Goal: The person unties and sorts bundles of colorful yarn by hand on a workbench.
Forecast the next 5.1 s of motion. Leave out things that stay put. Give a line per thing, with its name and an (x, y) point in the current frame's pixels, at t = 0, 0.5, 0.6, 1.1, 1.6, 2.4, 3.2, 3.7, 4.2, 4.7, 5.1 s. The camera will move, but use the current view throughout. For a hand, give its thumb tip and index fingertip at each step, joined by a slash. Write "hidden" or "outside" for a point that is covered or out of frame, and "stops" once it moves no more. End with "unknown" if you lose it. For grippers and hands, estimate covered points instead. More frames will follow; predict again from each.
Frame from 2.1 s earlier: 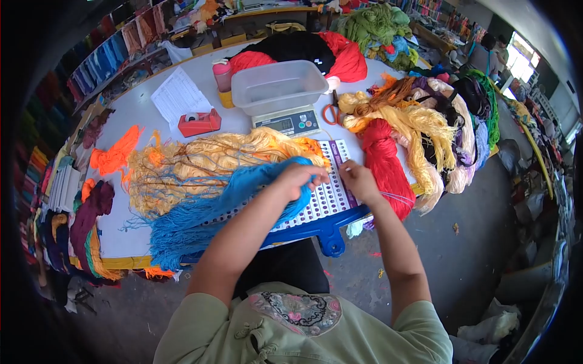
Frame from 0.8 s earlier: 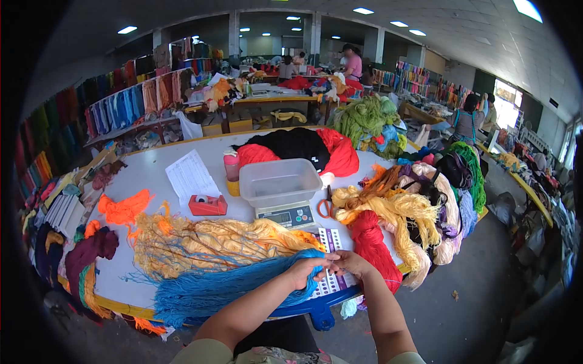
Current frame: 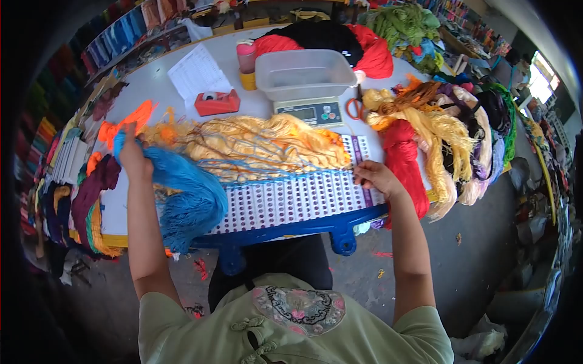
bright blue yarn skein: (182, 182) (230, 244) (206, 238) (143, 243) (165, 234) (152, 194) (492, 75) (422, 116) (424, 123) stops
left hand: (130, 124)/(136, 122) (221, 276)/(255, 284) (188, 270)/(217, 271) (130, 264)/(138, 221) (149, 262)/(168, 243) (110, 188)/(104, 161) (269, 210)/(269, 183) (269, 215)/(272, 198) (160, 206)/(162, 194) (117, 187)/(100, 181) (120, 188)/(106, 181)
right hand: (357, 170)/(355, 173) (213, 242)/(196, 219) (203, 230)/(194, 213) (155, 214)/(150, 201) (164, 201)/(156, 195) (194, 184)/(189, 164) (513, 44)/(508, 37) (386, 112)/(383, 103) (296, 187)/(289, 173) (273, 194)/(263, 181) (274, 192)/(264, 181)

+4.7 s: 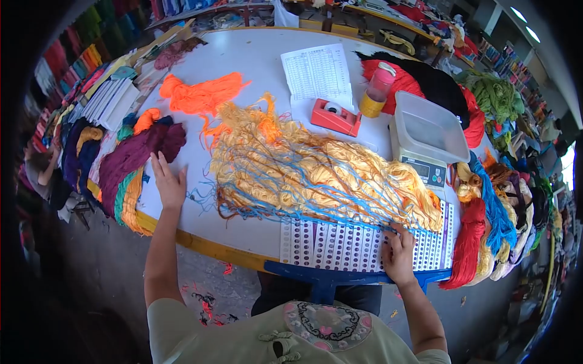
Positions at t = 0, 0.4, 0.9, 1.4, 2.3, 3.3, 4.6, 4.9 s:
left hand: (181, 168)/(159, 153) (182, 168)/(165, 153) (182, 169)/(164, 155) (183, 170)/(165, 156) (183, 170)/(168, 159) (182, 170)/(168, 160) (181, 174)/(163, 161) (182, 179)/(161, 169)
right hand: (389, 246)/(388, 234) (390, 245)/(388, 233) (390, 246)/(390, 232) (522, 342)/(452, 327) unknown

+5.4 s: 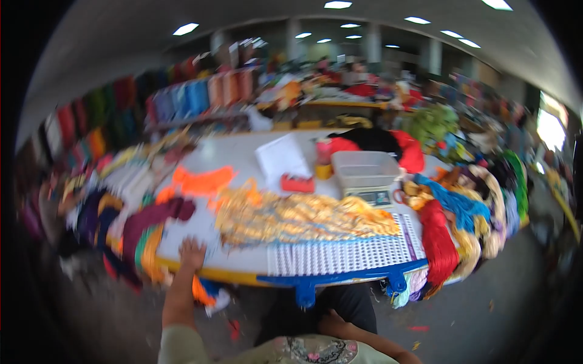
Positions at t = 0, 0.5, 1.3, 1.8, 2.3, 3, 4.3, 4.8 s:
large maroon yarn skein: (148, 217) (148, 217) (156, 221) (173, 225) (151, 205) (139, 206) (159, 225) (159, 225)
bunch of maroon, green and gold yarn skeins: (149, 231) (149, 231) (162, 235) (174, 242) (179, 232) stops
left hand: (205, 245)/(194, 237) (198, 247)/(191, 240) (161, 239)/(151, 220) (209, 209)/(201, 200) (147, 191)/(139, 190) (142, 197)/(127, 192) (210, 232)/(208, 221) (210, 232)/(208, 222)
right hand: (324, 330)/(326, 329) (323, 328)/(326, 325) (310, 315)/(309, 314) (309, 315)/(306, 311) (313, 312)/(307, 309) (312, 312)/(307, 306) (311, 313)/(311, 311) (311, 313)/(311, 311)

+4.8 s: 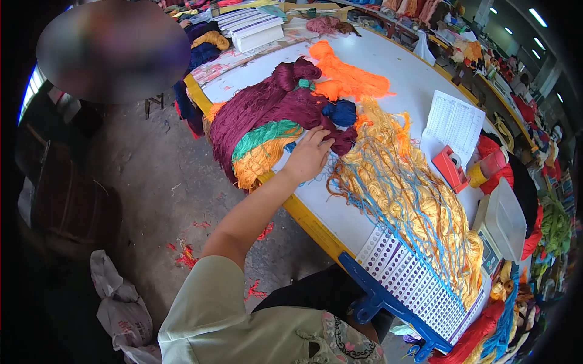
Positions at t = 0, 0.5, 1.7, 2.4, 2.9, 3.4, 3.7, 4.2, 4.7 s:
large maroon yarn skein: (258, 98) (258, 98) (258, 98) (258, 98) (258, 98) (272, 81) (261, 71) (233, 136) (392, 243)
right hand: (346, 305)/(348, 301) (345, 306)/(348, 302) (347, 306)/(350, 295) (344, 305)/(344, 297) (346, 306)/(346, 298) (354, 305)/(357, 294) (353, 314)/(358, 300) (376, 334)/(381, 315) (423, 271)/(432, 249)

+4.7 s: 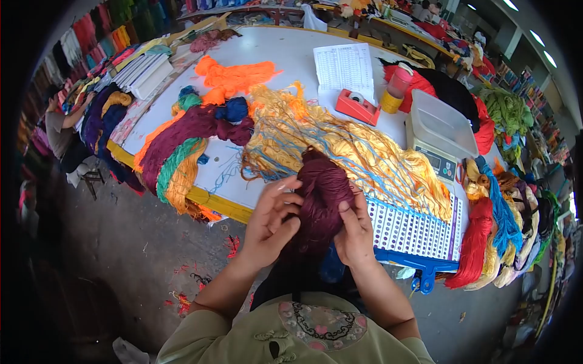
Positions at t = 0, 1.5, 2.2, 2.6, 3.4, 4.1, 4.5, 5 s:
large maroon yarn skein: (322, 196) (241, 248) (236, 216) (236, 243) (190, 136) (130, 164) (122, 221) (264, 216)
left hand: (296, 218)/(290, 180) (241, 234)/(244, 219) (196, 215)/(211, 196) (238, 258)/(239, 241) (200, 95)/(200, 89) (107, 127)/(107, 127) (116, 206)/(122, 186) (264, 184)/(258, 170)
right hand: (340, 203)/(342, 179) (274, 239)/(254, 217) (283, 213)/(271, 188) (248, 244)/(238, 192) (271, 203)/(267, 194) (274, 201)/(268, 194) (247, 224)/(244, 188) (403, 193)/(403, 184)

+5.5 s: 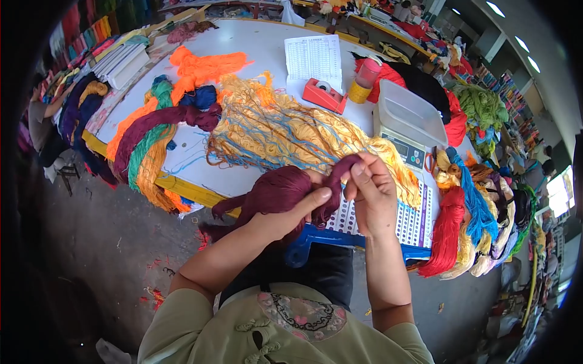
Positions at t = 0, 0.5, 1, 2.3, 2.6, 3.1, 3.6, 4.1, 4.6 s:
large maroon yarn skein: (281, 193) (261, 185) (263, 184) (250, 185) (238, 176) (245, 182) (261, 188) (263, 184) (263, 182)
left hand: (328, 196)/(328, 191) (298, 174)/(301, 166) (305, 177)/(303, 171) (289, 177)/(292, 174) (271, 163)/(273, 161) (281, 173)/(289, 168) (299, 181)/(300, 177) (293, 173)/(296, 173) (294, 173)/(294, 171)
right hand: (355, 169)/(352, 162) (335, 171)/(331, 171) (319, 174)/(317, 171) (330, 165)/(326, 173) (335, 165)/(334, 171) (333, 164)/(331, 159) (320, 177)/(322, 165) stops

